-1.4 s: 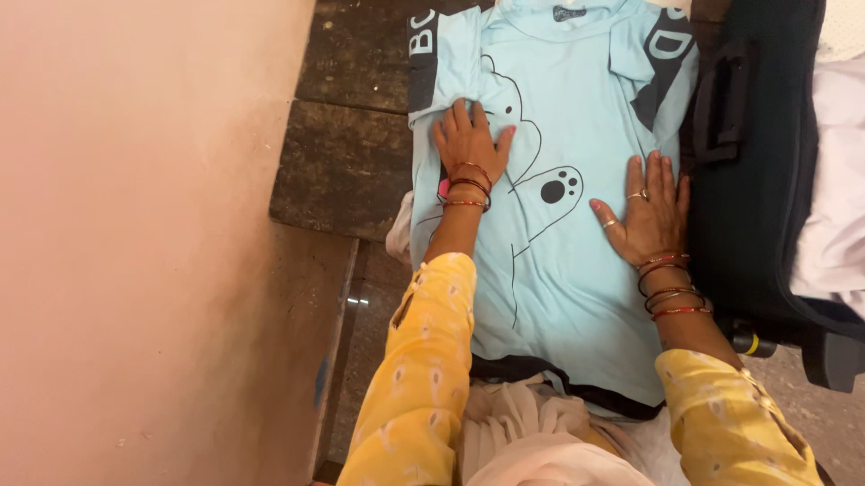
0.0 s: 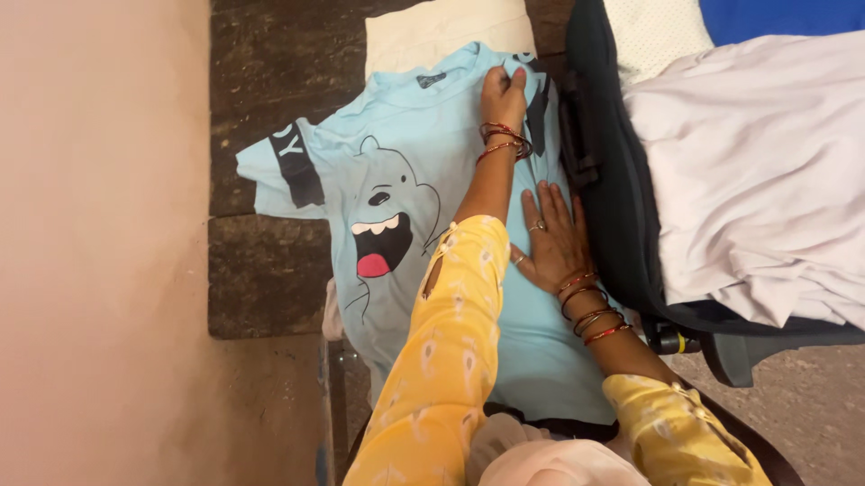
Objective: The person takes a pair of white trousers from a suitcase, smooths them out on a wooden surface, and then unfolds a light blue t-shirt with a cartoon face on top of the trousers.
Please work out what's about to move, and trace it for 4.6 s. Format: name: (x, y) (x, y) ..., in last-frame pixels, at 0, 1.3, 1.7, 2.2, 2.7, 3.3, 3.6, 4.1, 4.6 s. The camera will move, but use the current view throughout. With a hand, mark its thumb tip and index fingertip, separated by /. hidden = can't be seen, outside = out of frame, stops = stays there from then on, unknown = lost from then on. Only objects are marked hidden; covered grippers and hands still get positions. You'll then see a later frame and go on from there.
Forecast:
light blue cartoon bear t-shirt: (453, 223) (448, 210) (442, 232) (468, 256) (471, 262) (475, 282) (479, 296) (479, 326) (479, 321)
left hand: (522, 68)/(515, 76) (552, 75)/(539, 35) (525, 173)/(498, 147) (466, 302)/(397, 266) (459, 301)/(393, 268) (468, 415)/(405, 347) (492, 455)/(467, 413) outside/(441, 485) outside
right hand: (510, 245)/(529, 188) (496, 246)/(529, 184) (497, 243)/(547, 179) (516, 241)/(537, 191) (530, 290)/(556, 244) (559, 382)/(597, 301) (582, 442)/(619, 357) outside/(623, 411) outside/(634, 451)

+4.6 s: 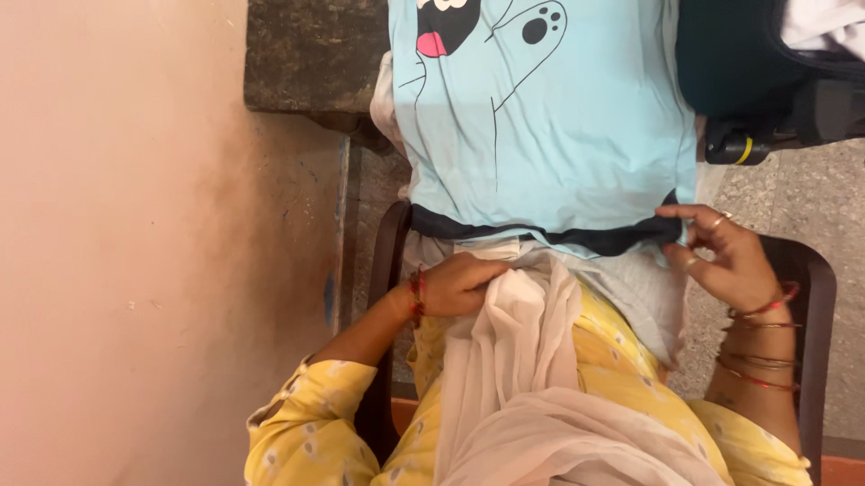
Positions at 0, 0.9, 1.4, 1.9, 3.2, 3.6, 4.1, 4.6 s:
light blue cartoon bear t-shirt: (534, 68) (531, 39) (535, 35) (532, 34) (525, 25) (524, 34) stops
left hand: (500, 301)/(518, 283) (440, 228)/(443, 222) (466, 122)/(430, 65) (410, 98)/(387, 96) (545, 76)/(515, 23) (561, 128)/(529, 56) (560, 129)/(523, 53) (569, 120)/(522, 57)
right hand: (667, 254)/(659, 216) (672, 246)/(671, 233) (578, 183)/(611, 119) (580, 179)/(609, 117) (584, 66)/(625, 16) (564, 83)/(583, 35) (573, 150)/(585, 95) outside

